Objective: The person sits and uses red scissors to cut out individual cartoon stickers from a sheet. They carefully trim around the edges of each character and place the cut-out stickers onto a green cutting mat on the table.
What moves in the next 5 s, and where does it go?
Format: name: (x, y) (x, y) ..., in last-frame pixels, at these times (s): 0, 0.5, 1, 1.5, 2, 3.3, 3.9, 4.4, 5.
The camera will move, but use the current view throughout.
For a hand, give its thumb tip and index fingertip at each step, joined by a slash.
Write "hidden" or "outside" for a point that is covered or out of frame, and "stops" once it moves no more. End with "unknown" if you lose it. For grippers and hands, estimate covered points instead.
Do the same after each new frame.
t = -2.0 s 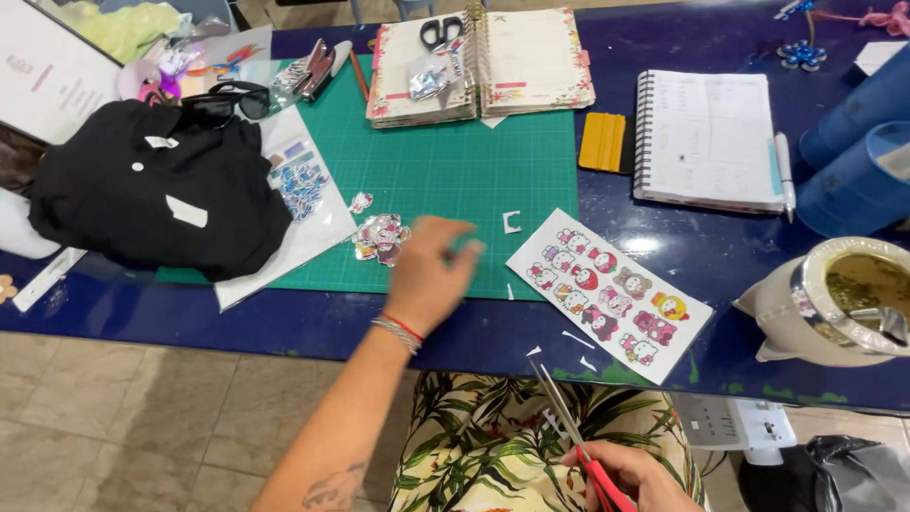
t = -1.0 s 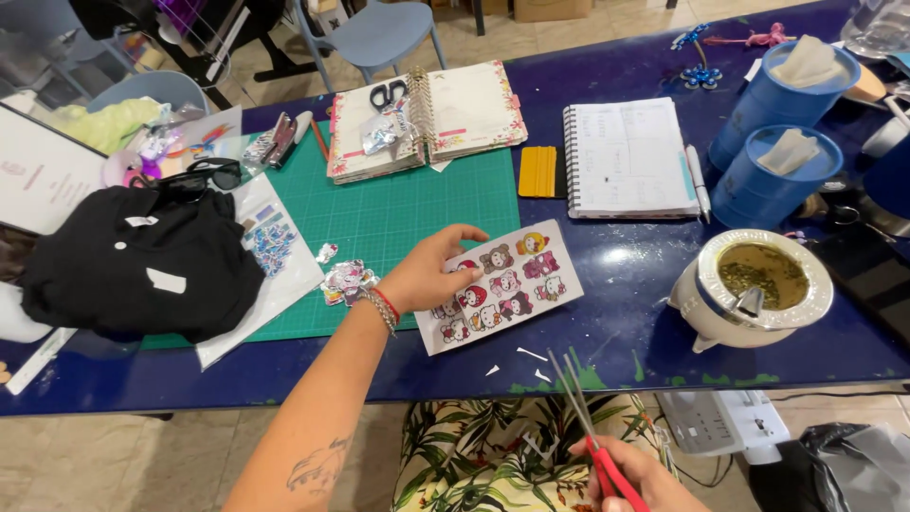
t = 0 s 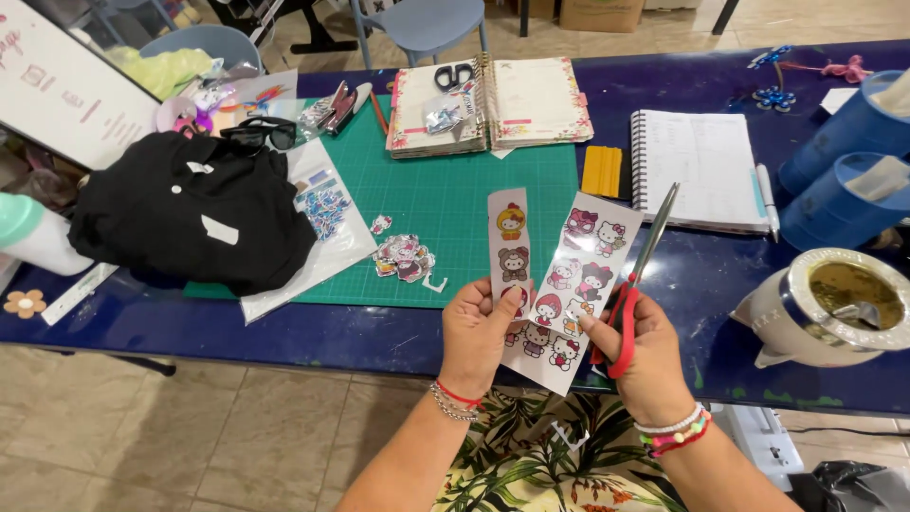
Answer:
red-handled scissors: (628, 289) (614, 292) (647, 307) (557, 418) (554, 398) (630, 498) outside outside outside
Hello Kitty sticker sheet: (564, 292) (557, 297) (546, 309) (540, 301) (547, 301) stops
grey bear Hello Kitty sticker: (513, 263) (485, 270) (480, 279) (476, 290) (482, 291) (582, 413) (605, 439) stops
yellow chick Hello Kitty sticker: (509, 219) (471, 233) (463, 242) (447, 261) (454, 259) (606, 365) (631, 387) stops
strawberry Hello Kitty sticker: (515, 299) (502, 304) (496, 315) (508, 319) (511, 321) (555, 449) (576, 474) stops
left hand: (518, 294)/(515, 282) (500, 297)/(498, 286) (495, 303)/(490, 293) (497, 306)/(496, 299) (501, 310)/(499, 299) (563, 461)/(577, 403) (590, 496)/(598, 415) stops
right hand: (584, 320)/(605, 303) (568, 322)/(588, 307) (599, 344)/(618, 307) (555, 464)/(534, 433) (549, 442)/(534, 415) outside/(603, 502) outside outside outside

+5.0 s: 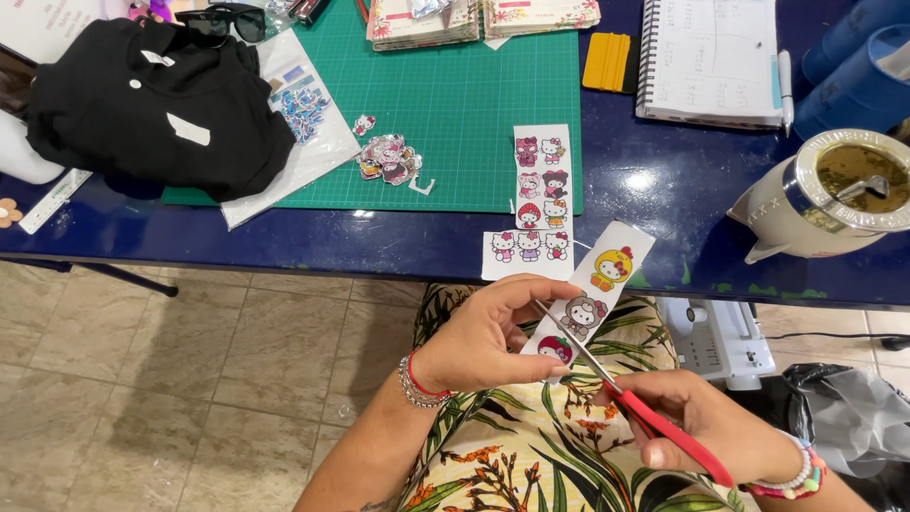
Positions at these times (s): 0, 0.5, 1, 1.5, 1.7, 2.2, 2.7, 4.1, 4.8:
red-handled scissors: (616, 390) (626, 391) (644, 357) (635, 349) (627, 361) (622, 361) (605, 297) (597, 365) (606, 354)
grey bear Hello Kitty sticker: (583, 314) (592, 322) (555, 224) (560, 261) (563, 307) (568, 323) (563, 261) (574, 321) (581, 317)
yellow chick Hello Kitty sticker: (614, 266) (627, 280) (563, 181) (587, 225) (608, 275) (621, 296) (602, 236) stops
strawberry Hello Kitty sticker: (555, 351) (557, 358) (541, 254) (519, 199) stops
left hand: (564, 370)/(578, 297) (567, 375)/(592, 302) (551, 266)/(554, 210) (551, 268)/(550, 243) (554, 307)/(557, 288) (560, 322)/(572, 306) (554, 257)/(566, 249) (580, 328)/(561, 311) (586, 331)/(568, 304)
right hand: (647, 453)/(591, 406) (662, 457)/(598, 412) (663, 413)/(620, 375) (661, 412)/(604, 360) (646, 424)/(593, 365) (636, 420)/(593, 365) (602, 340)/(590, 316) (592, 440)/(566, 349) (609, 427)/(578, 361)

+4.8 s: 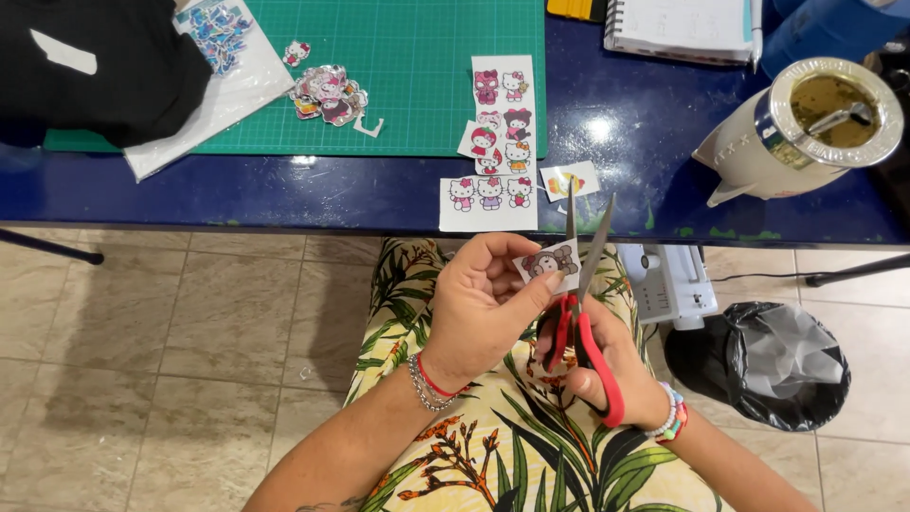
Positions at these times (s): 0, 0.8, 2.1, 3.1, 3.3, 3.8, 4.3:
left hand: (555, 281)/(537, 253) (542, 271)/(531, 237) (549, 271)/(535, 239) (564, 275)/(546, 251) (563, 274)/(545, 252) (550, 267)/(531, 232) (533, 260)/(534, 243)

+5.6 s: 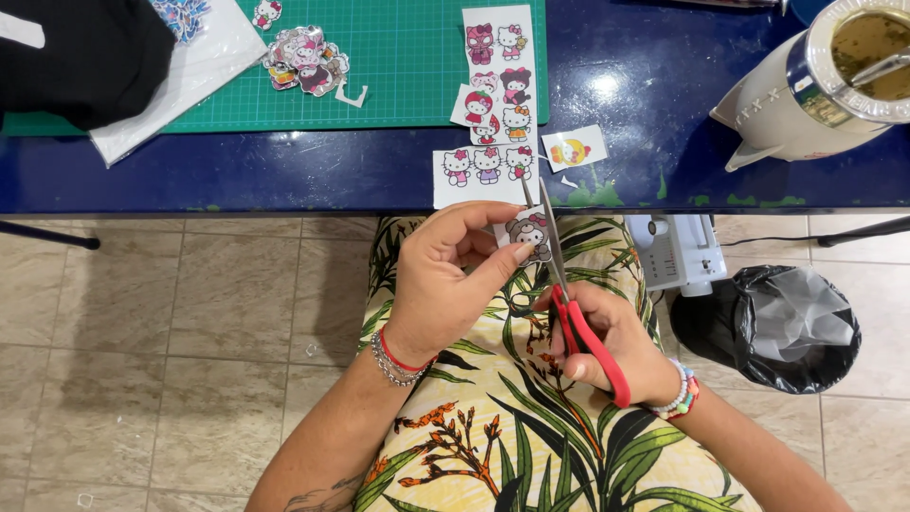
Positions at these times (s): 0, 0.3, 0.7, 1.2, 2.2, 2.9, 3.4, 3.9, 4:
red-handled scissors: (563, 296) (559, 294) (563, 290) (567, 284) (573, 281) stops
grey bear Hello Kitty sticker: (528, 235) (529, 241) (534, 241) (541, 240) (549, 238) (544, 247) (548, 251) stops
left hand: (526, 247)/(512, 218) (526, 251)/(523, 224) (531, 251)/(528, 222) (537, 252)/(533, 226) (545, 247)/(534, 222) (540, 255)/(537, 227) (542, 261)/(539, 232) stops
right hand: (570, 374)/(541, 304) (572, 382)/(536, 302) (569, 372)/(538, 300) (573, 363)/(539, 291) (568, 353)/(542, 292) stops

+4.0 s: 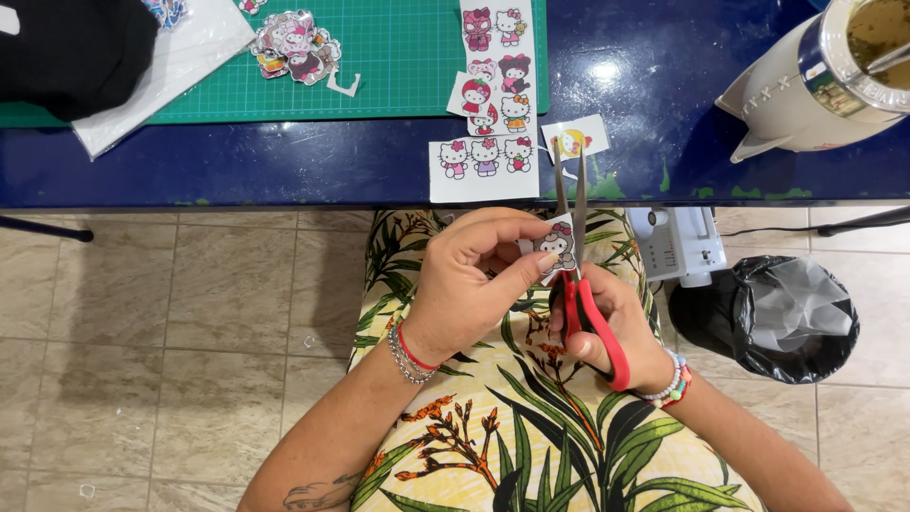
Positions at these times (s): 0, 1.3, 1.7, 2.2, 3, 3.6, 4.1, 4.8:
grey bear Hello Kitty sticker: (555, 246) (552, 244) (544, 236) (542, 239) (538, 237) (536, 239) (539, 245) (547, 247)
left hand: (550, 257)/(545, 226) (546, 253)/(537, 231) (530, 240)/(526, 227) (549, 255)/(539, 221) (527, 240)/(519, 218) (523, 235)/(522, 214) (528, 245)/(527, 224) (534, 248)/(530, 228)
right hand: (574, 351)/(552, 298) (579, 355)/(558, 303) (574, 357)/(547, 291) (577, 362)/(546, 284) stops

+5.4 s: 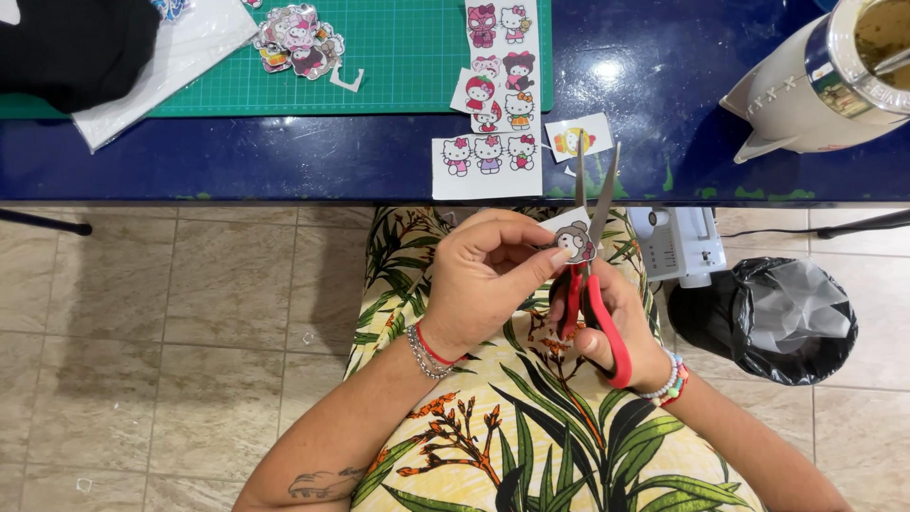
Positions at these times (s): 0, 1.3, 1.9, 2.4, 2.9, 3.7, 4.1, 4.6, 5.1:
red-handled scissors: (586, 270) (581, 290) (578, 294) (575, 291) (573, 296) (566, 296) (563, 296) (569, 285) (570, 289)
grey bear Hello Kitty sticker: (570, 240) (551, 264) (538, 254) (544, 254) (541, 249) (535, 255) (536, 255) stops
left hand: (556, 253)/(547, 235) (559, 275)/(549, 241) (537, 259)/(520, 233) (549, 270)/(542, 247) (538, 259)/(525, 237) (529, 258)/(521, 235) (530, 260)/(525, 236) (539, 257)/(533, 234) (531, 253)/(527, 229)
right hand: (582, 352)/(551, 286) (581, 383)/(547, 301) (580, 389)/(543, 303) (577, 390)/(540, 300) (581, 391)/(540, 300) (578, 392)/(535, 301) (581, 390)/(533, 303) (584, 377)/(538, 293) (582, 379)/(540, 300)

